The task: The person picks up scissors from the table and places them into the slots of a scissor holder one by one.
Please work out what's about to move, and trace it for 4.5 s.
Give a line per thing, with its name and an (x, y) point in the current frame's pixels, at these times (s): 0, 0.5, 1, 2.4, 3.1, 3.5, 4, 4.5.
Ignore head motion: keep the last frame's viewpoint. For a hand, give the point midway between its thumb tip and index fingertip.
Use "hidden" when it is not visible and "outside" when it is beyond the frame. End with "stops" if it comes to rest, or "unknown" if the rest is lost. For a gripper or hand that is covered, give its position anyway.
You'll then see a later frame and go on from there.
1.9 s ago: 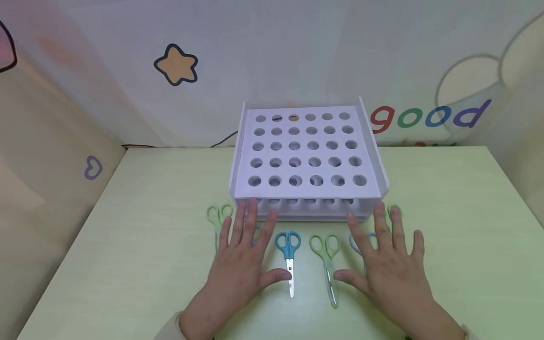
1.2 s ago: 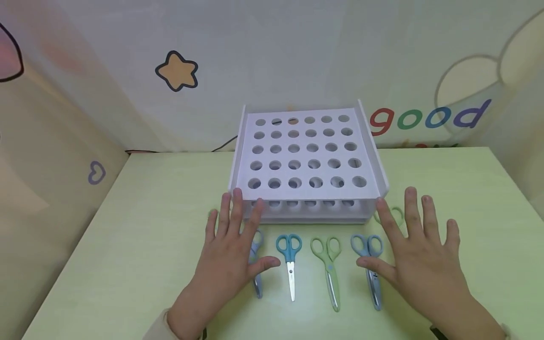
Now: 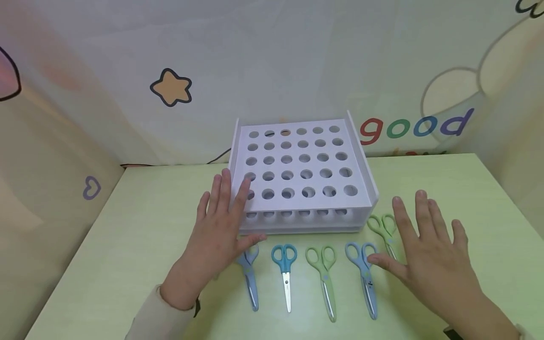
light green scissors: (387, 236) (387, 236) (387, 236) (387, 236) (386, 236) (397, 232) (420, 221) (427, 220)
right hand: (378, 225) (385, 225) (393, 212) (386, 215) (390, 223) (406, 225) (433, 220) (438, 205)

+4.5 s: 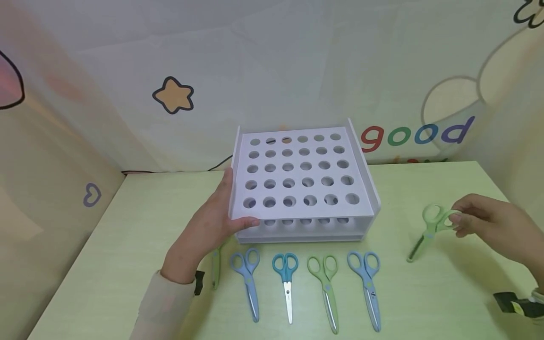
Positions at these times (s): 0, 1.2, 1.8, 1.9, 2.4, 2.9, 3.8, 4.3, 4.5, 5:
light green scissors: (431, 230) (397, 176) (367, 163) (363, 164) (350, 170) (345, 173) (356, 180) (353, 188) stops
right hand: (440, 212) (414, 157) (386, 147) (382, 149) (367, 155) (357, 161) (362, 169) (359, 179) (358, 181) (356, 185)

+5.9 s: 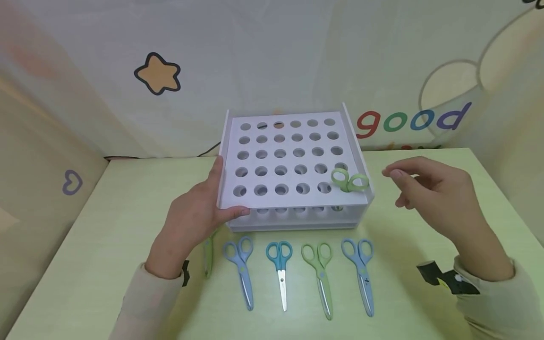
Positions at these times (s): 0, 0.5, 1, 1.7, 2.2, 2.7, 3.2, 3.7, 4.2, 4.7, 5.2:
light blue scissors: (361, 268) (361, 268) (361, 268) (361, 268) (364, 270) (372, 262) (390, 243) (389, 231) (393, 204) (361, 176) (337, 166)
right hand: (383, 174) (388, 206) (376, 221) (359, 243) (363, 251) (382, 252) (394, 232) (398, 213) (411, 185) (386, 161) (359, 155)

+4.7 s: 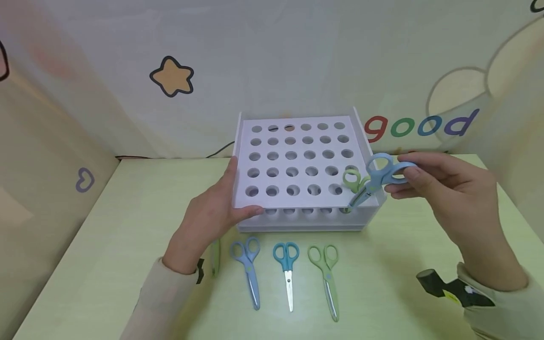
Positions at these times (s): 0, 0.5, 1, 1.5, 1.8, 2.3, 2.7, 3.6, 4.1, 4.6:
light blue scissors: (375, 182) (351, 173) (337, 169) (332, 170) (330, 172) (322, 177) (319, 179) (316, 182) stops
right hand: (398, 167) (371, 161) (355, 160) (347, 163) (344, 164) (334, 170) (327, 176) (324, 182) (329, 180) (341, 205)

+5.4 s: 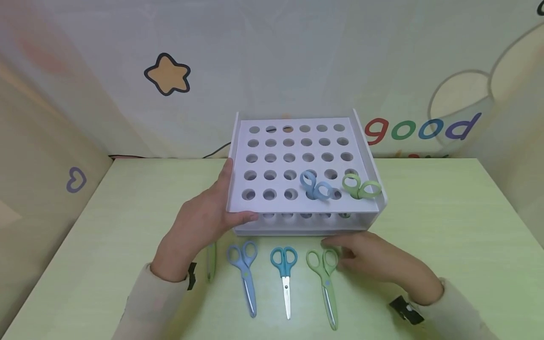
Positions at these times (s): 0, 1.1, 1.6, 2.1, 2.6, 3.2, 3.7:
light green scissors: (326, 279) (325, 280) (332, 289) (330, 270) (334, 254) (338, 230) (312, 195)
right hand: (327, 250) (330, 260) (338, 266) (336, 246) (338, 225) (345, 210) (331, 174)

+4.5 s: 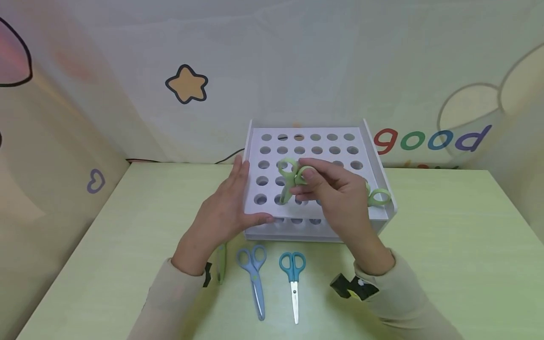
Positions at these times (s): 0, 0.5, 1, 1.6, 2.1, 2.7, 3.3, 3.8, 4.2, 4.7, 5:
light green scissors: (289, 179) (282, 190) (279, 194) stops
teal-handled scissors with steel blades: (294, 280) (294, 280) (294, 280) (294, 280) (294, 280) (294, 280) (294, 280) (294, 280) (294, 288) (308, 285) (308, 274)
right hand: (301, 170) (288, 184) (285, 190) (285, 191) (289, 184) (312, 200) (307, 246) (297, 255) (298, 264) (314, 262) (312, 248)

